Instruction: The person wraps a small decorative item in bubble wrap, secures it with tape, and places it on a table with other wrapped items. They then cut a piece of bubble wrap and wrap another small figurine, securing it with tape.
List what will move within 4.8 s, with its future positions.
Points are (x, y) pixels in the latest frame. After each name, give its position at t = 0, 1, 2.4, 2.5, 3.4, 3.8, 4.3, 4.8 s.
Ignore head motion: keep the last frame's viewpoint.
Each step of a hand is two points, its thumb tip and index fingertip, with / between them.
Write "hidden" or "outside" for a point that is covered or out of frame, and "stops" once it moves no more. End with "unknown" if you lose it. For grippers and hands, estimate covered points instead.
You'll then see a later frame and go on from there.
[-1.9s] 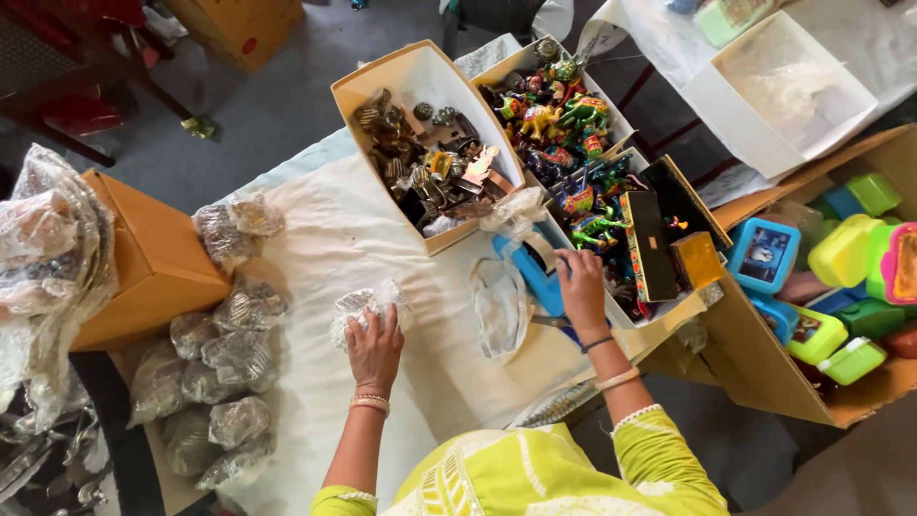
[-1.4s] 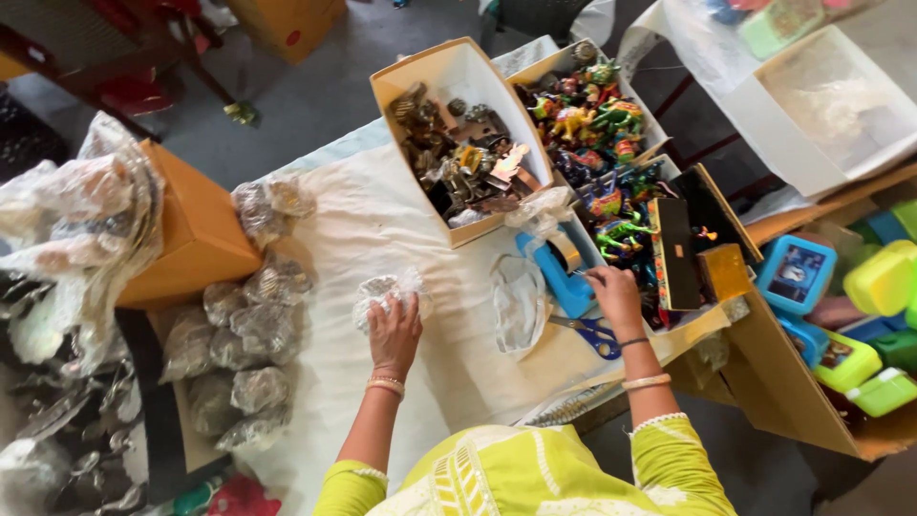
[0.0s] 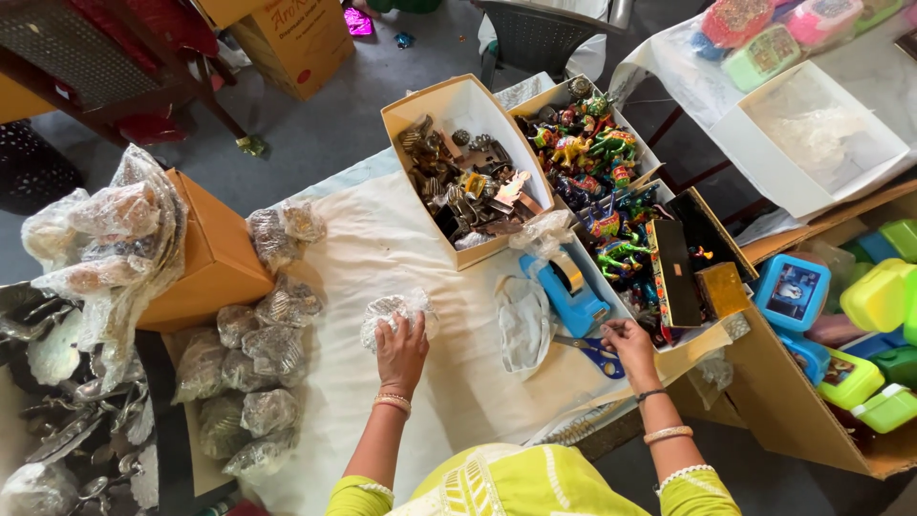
large bubble-wrapped silver ornament: (397, 315) (392, 319) (386, 316) (386, 315) (386, 320) (392, 316) (392, 327) (394, 335)
strip of clear tape: (605, 335) (419, 310) hidden hidden hidden hidden hidden hidden
left hand: (421, 334)/(418, 310) (425, 336)/(419, 313) (421, 342)/(419, 313) (417, 343)/(418, 317) (420, 346)/(405, 313) (411, 346)/(393, 311) (397, 344)/(388, 310) (389, 360)/(361, 331)
right hand: (602, 326)/(604, 324) (413, 311)/(417, 309) (411, 311)/(411, 309) (412, 311)/(411, 308) (414, 312)/(402, 306) (424, 311)/(416, 295) (410, 326)/(389, 306) (405, 332)/(397, 330)

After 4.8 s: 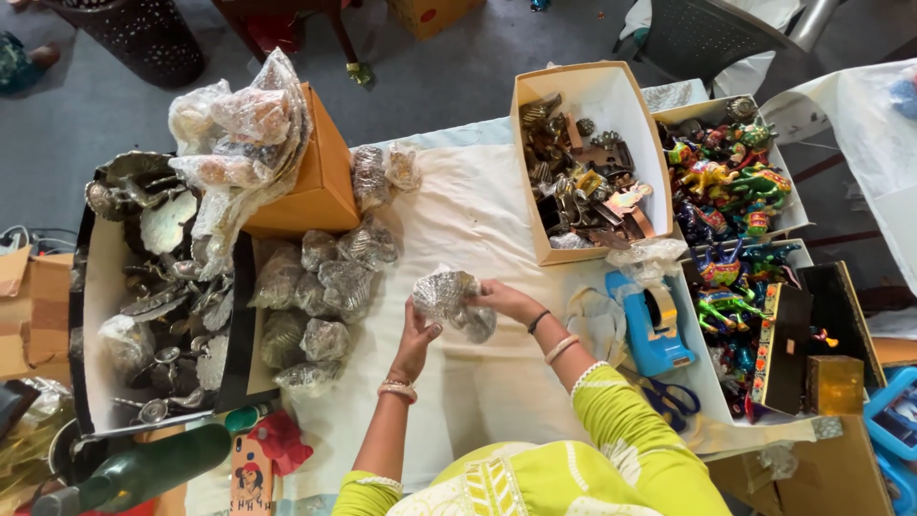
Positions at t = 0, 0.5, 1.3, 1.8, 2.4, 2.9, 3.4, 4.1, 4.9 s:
large bubble-wrapped silver ornament: (453, 302) (447, 326) (390, 357) (397, 376) (398, 381) (397, 380) (380, 357) (348, 244) (354, 248)
bubble-wrapped ribbed ornament: (370, 244) (370, 244) (370, 244) (366, 233) (390, 206) (392, 197) (396, 204) stops
bubble-wrapped round ornament: (347, 287) (347, 287) (347, 287) (347, 287) (347, 287) (347, 287) (364, 271) (429, 266) (408, 253)
left hand: (443, 325)/(423, 288) (418, 324)/(437, 312) (359, 368)/(376, 347) (366, 391)/(381, 373) (364, 392)/(381, 375) (363, 391)/(380, 375) (348, 371)/(368, 350) (339, 261)/(337, 254) (350, 263)/(338, 260)
right hand: (464, 302)/(456, 298) (459, 318)/(447, 304) (439, 284)/(439, 271) (387, 255)/(366, 218) (397, 231)/(407, 207) (382, 244)/(399, 213) (376, 271)/(377, 250) (430, 281)/(439, 243) (404, 283)/(406, 231)

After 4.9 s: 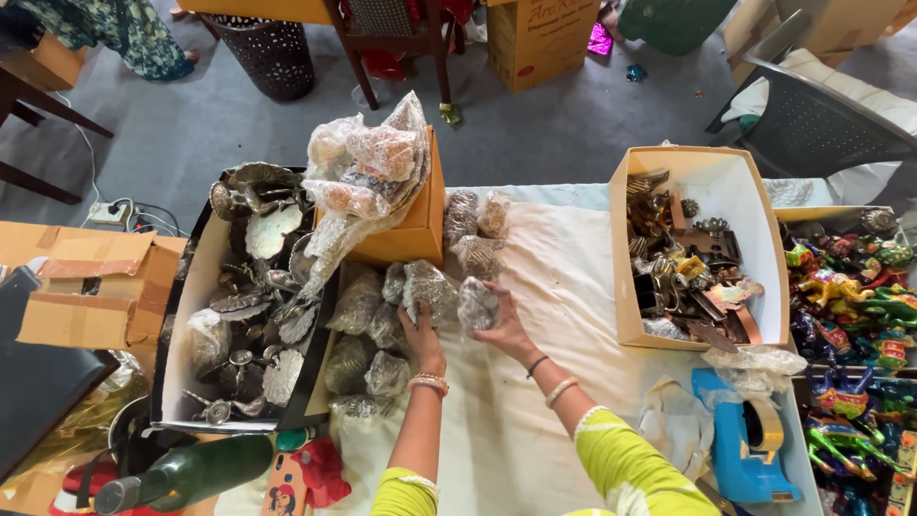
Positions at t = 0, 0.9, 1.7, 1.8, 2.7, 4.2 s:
bubble-wrapped round ornament: (477, 304) (469, 306) (458, 298) stops
sheet of bubble wrap: (755, 367) (755, 367) (755, 367) (755, 367) (755, 367) (630, 433)
left hand: (421, 304)/(407, 296) (481, 410)/(469, 384) (481, 400)/(470, 374) (482, 402)/(471, 375) (504, 487)/(512, 469) (597, 410)/(592, 406)
right hand: (470, 335)/(482, 283) (463, 333)/(482, 278) (580, 485)/(574, 459) (582, 485)/(577, 459) (612, 492)/(609, 484) (702, 404)/(684, 397)

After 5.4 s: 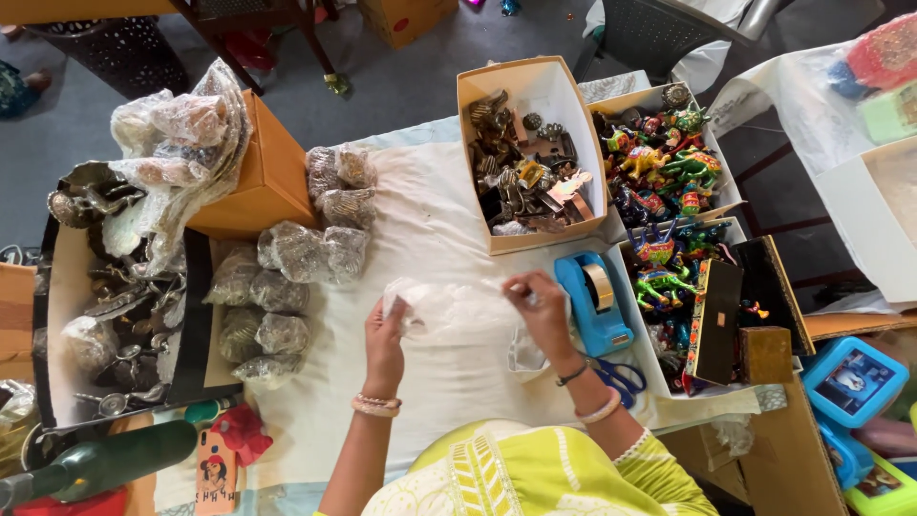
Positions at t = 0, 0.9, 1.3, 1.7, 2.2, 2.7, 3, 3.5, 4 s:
sheet of bubble wrap: (451, 312) (464, 330) (448, 340) (449, 331) (469, 336) (471, 330) (463, 310) (491, 308) (483, 324)
left hand: (399, 300)/(412, 301) (433, 313)/(425, 304) (394, 302)/(388, 297) (404, 305)/(405, 300) (451, 313)/(443, 309) (452, 310)/(439, 308) (389, 306)/(387, 315) (478, 325)/(457, 287) (450, 326)/(449, 320)
right hand: (502, 296)/(506, 291) (468, 304)/(478, 300) (478, 308)/(480, 300) (480, 307)/(482, 289) (483, 306)/(476, 285) (488, 303)/(485, 291) (533, 287)/(528, 272) (507, 299)/(505, 287) (512, 295)/(509, 292)

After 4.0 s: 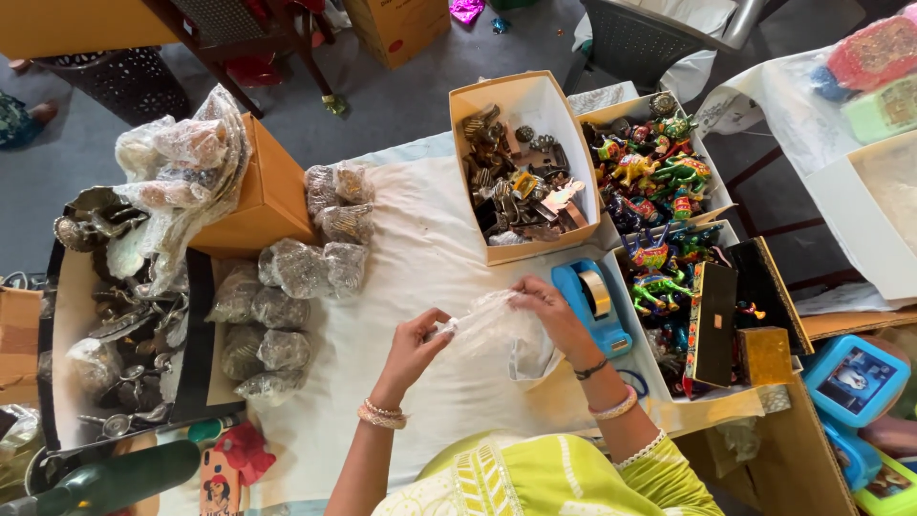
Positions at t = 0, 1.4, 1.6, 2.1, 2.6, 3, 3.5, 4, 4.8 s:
sheet of bubble wrap: (484, 333) (452, 321) (454, 306) (475, 320) (461, 308) (447, 317) (451, 357) (440, 356) (437, 354)
left hand: (451, 334)/(450, 328) (389, 306)/(401, 311) (450, 324)/(411, 301) (444, 347)/(424, 293) (443, 346)/(419, 308) (432, 364)/(404, 315) (413, 374)/(411, 351) (407, 396)/(434, 379) (440, 374)/(435, 364)
right hand: (512, 302)/(508, 299) (498, 297)/(499, 297) (489, 296)/(491, 294) (527, 289)/(511, 279) (504, 317)/(505, 298) (502, 366)/(498, 334) (492, 390)/(502, 393) (493, 352)/(492, 334) (542, 341)/(546, 335)

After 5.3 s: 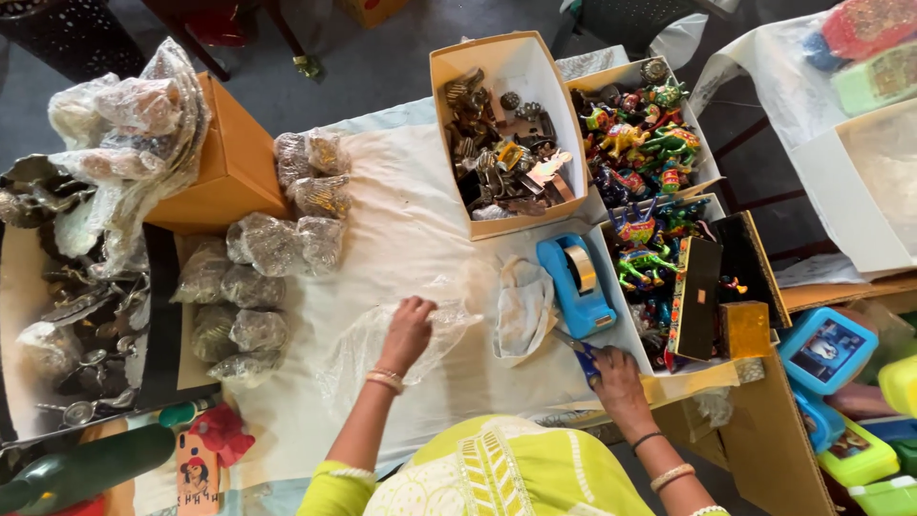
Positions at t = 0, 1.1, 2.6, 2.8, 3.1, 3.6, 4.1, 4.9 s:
blue-handled scissors: (586, 357) (505, 357) (489, 334) (492, 338) (489, 335) (502, 349) (497, 338) (499, 350)
left hand: (427, 325)/(431, 310) (452, 344)/(458, 311) stops
right hand: (596, 379)/(595, 352) (499, 374)/(519, 377) (478, 346)/(492, 348) (484, 351)/(495, 348) (480, 346)/(494, 348) (493, 361)/(509, 362) (489, 348)/(495, 350) (492, 362)/(506, 366)

